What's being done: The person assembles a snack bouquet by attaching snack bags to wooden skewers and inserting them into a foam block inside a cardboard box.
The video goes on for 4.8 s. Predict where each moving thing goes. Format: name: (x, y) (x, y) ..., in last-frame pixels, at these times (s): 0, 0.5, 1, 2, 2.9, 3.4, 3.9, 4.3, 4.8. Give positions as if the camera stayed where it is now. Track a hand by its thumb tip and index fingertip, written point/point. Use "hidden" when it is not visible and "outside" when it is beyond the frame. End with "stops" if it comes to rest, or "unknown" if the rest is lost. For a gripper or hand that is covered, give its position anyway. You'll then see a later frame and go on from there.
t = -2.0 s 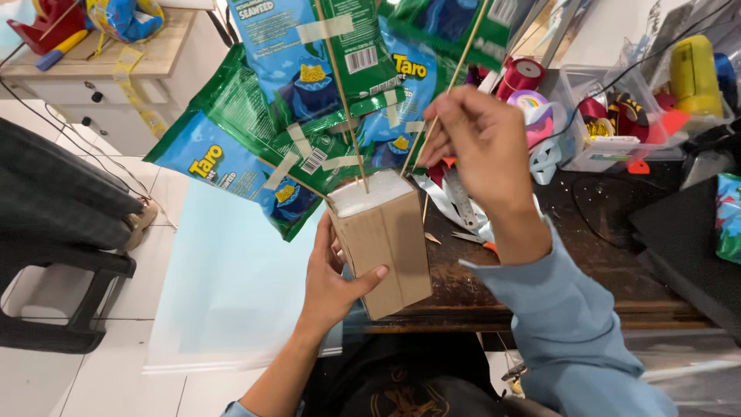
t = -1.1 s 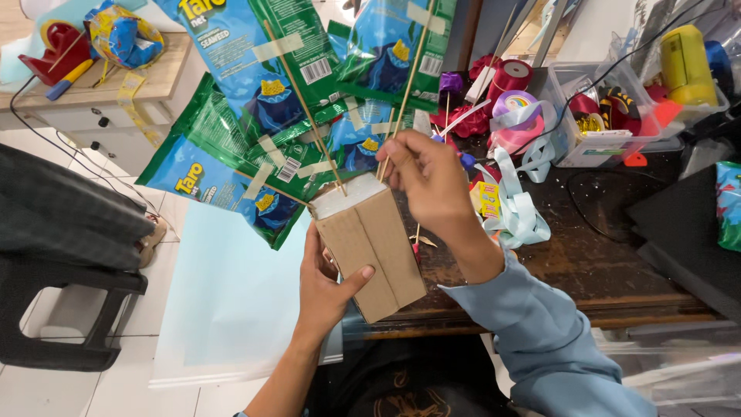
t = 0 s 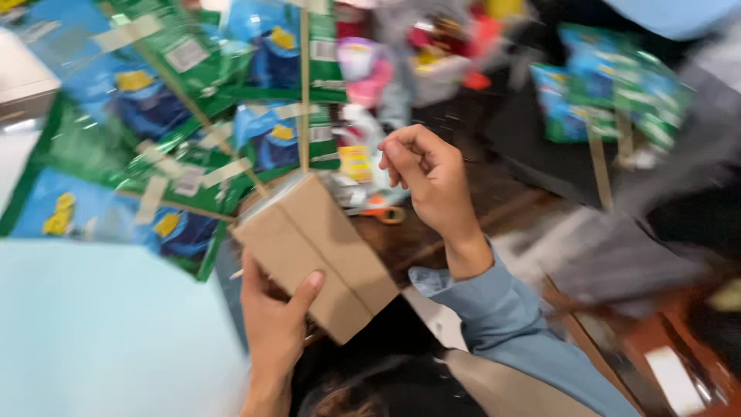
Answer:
cardboard box with foam block (snack bouquet base): (315, 257) (314, 261) (312, 270) (389, 350) (389, 339) (401, 342) (422, 334) stops
green and blue Taro snack bag on a skewer: (285, 44) (283, 23) (278, 40) (408, 52) (336, 51) (252, 150) (275, 196) stops
green and blue Taro snack bag on a skewer: (600, 64) outside (356, 26) outside outside outside outside outside outside
left hand: (319, 276)/(279, 243) (307, 279)/(257, 227) (298, 291)/(250, 241) outside/(312, 347) (409, 392)/(310, 332) (414, 391)/(336, 353) outside outside/(235, 407) outside/(243, 411)
right hand: (390, 146)/(383, 155) (480, 56)/(503, 30) (423, 134)/(418, 142) outside (293, 412)/(287, 403) (282, 411)/(283, 400) (303, 391)/(307, 380) (327, 222)/(329, 220) (315, 102)/(323, 107)

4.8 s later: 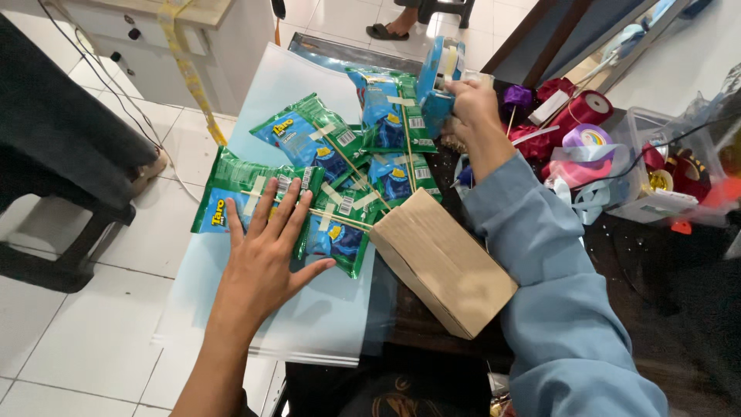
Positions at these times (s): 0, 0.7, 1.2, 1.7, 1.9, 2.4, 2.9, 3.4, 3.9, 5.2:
short strip of masking tape: hidden (326, 174) (306, 193) hidden hidden hidden hidden hidden hidden hidden
left hand: (335, 264)/(311, 192) (245, 250)/(186, 240) (271, 196)/(238, 206) (283, 203)/(237, 207) (283, 203)/(241, 205) (286, 199)/(240, 201) (267, 187)/(228, 207) (225, 226)/(160, 236) (360, 216)/(324, 163) (366, 221)/(313, 163)
right hand: (445, 78)/(449, 83) (334, 185)/(328, 183) (317, 199)/(312, 207) (308, 215)/(317, 227) (305, 217)/(324, 229) (309, 222)/(333, 220) (330, 219)/(356, 210) (360, 215)/(376, 204) (478, 88)/(484, 93) (444, 104)/(447, 110)

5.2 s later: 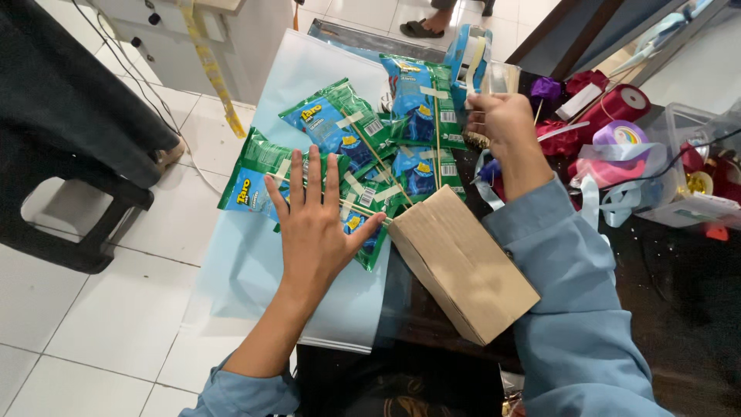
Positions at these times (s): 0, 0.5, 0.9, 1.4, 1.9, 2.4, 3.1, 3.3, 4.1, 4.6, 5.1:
green and blue Taro snack bag on a skewer: (424, 102) (424, 102) (424, 102) (424, 102) (424, 102) (424, 102) (424, 102) (424, 102) (424, 102) (425, 116) (413, 118)
short strip of masking tape: hidden hidden (451, 70) (339, 160) (353, 168) (368, 176) stops
short strip of masking tape: hidden hidden hidden hidden hidden hidden hidden hidden (447, 127) (462, 134) (454, 132)
left hand: (386, 215)/(334, 154) (385, 215)/(333, 155) (386, 212)/(332, 155) (387, 215)/(335, 156) (388, 215)/(341, 157) (387, 218)/(342, 156) (438, 237)/(413, 179) (438, 284)/(416, 205) (404, 202)/(390, 162) (464, 264)/(443, 196) (458, 259)/(439, 214)
right hand: (468, 95)/(470, 101) (473, 95)/(482, 108) (461, 79)/(466, 87) (355, 157)/(358, 163) (348, 159)/(376, 159) (397, 170)/(421, 175) (464, 64)/(472, 76) (468, 72)/(479, 78) (445, 172)/(447, 139) (443, 172)/(461, 134) (435, 167)/(454, 129)

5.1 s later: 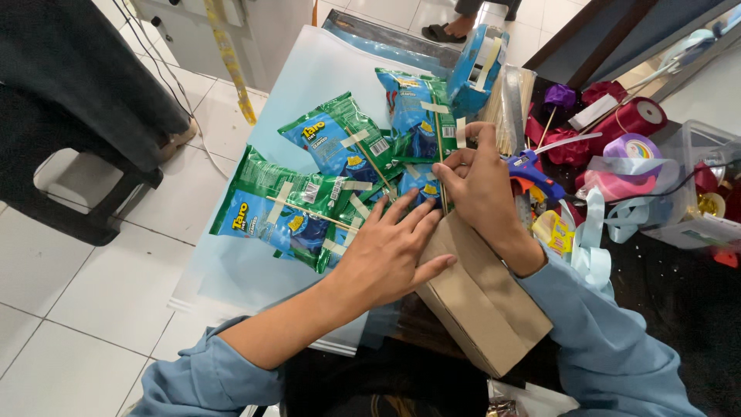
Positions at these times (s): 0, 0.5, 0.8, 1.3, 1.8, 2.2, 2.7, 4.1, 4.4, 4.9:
short strip of masking tape: (461, 132) (466, 134) (477, 110) (454, 157) (443, 162) (442, 162) hidden hidden hidden hidden
short strip of masking tape: hidden hidden hidden hidden hidden hidden hidden (398, 156) (406, 159) (419, 160)
left hand: (452, 260)/(438, 213) (438, 228)/(404, 165) (438, 229)/(402, 164) (439, 228)/(402, 165) (437, 226)/(397, 166) (436, 225)/(396, 165) (433, 225)/(395, 163) (433, 224)/(387, 151) stops
right hand: (438, 166)/(461, 129) (454, 149)/(468, 135) (475, 116)/(478, 106) (456, 151)/(474, 139) (444, 165)/(461, 153) (443, 172)/(463, 158) (472, 74)/(481, 85) (404, 158)/(408, 145) (414, 158)/(420, 145) (420, 155)/(436, 149)

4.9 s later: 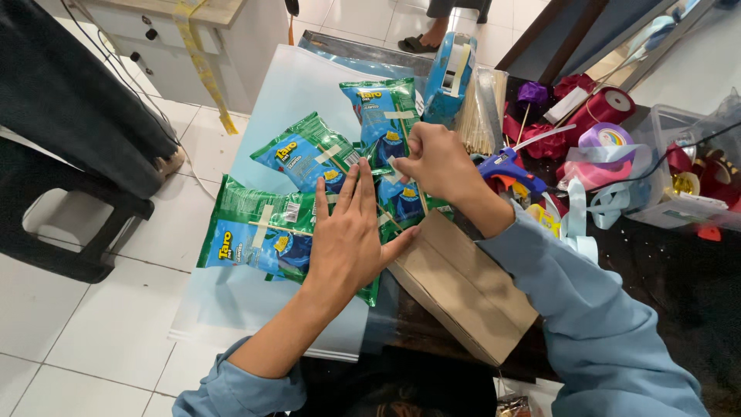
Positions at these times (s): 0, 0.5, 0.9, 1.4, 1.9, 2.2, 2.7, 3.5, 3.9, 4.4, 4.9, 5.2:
cardboard box with foam block (snack bouquet base): (463, 287) (463, 287) (463, 287) (463, 287) (463, 287) (448, 279) (450, 195) (391, 219) (401, 206) stops
green and blue Taro snack bag on a skewer: (383, 119) (383, 119) (383, 119) (383, 119) (383, 119) (383, 119) (432, 4) (158, 38) (187, 15) (198, 61) (215, 59) (210, 69)
green and blue Taro snack bag on a skewer: (261, 229) (261, 229) (261, 229) (261, 229) (261, 229) (261, 229) outside outside outside outside outside outside
left hand: (422, 230)/(366, 161) (423, 230)/(366, 161) (421, 226)/(364, 160) (404, 241)/(360, 187) (371, 260)/(357, 211) (382, 265)/(370, 211) (331, 203)/(332, 197) (409, 220)/(328, 181) (420, 230)/(347, 175) (302, 182)/(307, 180) (315, 184)/(319, 191) (318, 187)/(322, 191)
right hand: (401, 164)/(415, 157) (394, 165)/(413, 153) (397, 168)/(417, 161) (462, 140)/(477, 152) (452, 158)/(452, 145) (430, 331)/(456, 265) (449, 220)/(482, 169) (420, 226)/(407, 183) (426, 223)/(418, 181) (428, 220)/(412, 186) (429, 216)/(414, 186) (428, 216)/(411, 194)

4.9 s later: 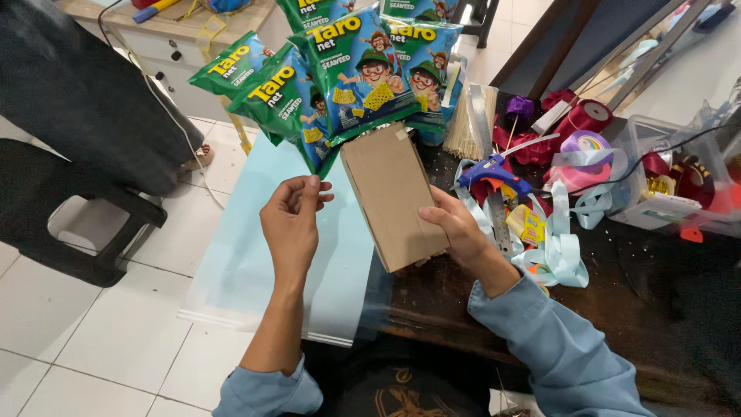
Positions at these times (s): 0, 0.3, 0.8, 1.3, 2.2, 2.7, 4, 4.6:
cardboard box with foam block (snack bouquet base): (394, 197) (394, 197) (403, 179) (408, 168) (398, 187) stops
green and blue Taro snack bag on a skewer: (235, 70) (231, 77) (277, 32) (318, 43) (390, 63) stops
green and blue Taro snack bag on a skewer: (415, 9) (413, 12) hidden hidden (275, 116) stops
left hand: (318, 176)/(321, 184) (320, 179)/(324, 185) (407, 228)/(370, 179) (404, 227)/(373, 183) (391, 208)/(380, 200) stops
right hand: (420, 208)/(408, 183) (419, 207)/(404, 190) (428, 194)/(424, 166) (447, 200)/(441, 148) (414, 208)/(412, 193) (418, 201)/(417, 196) stops

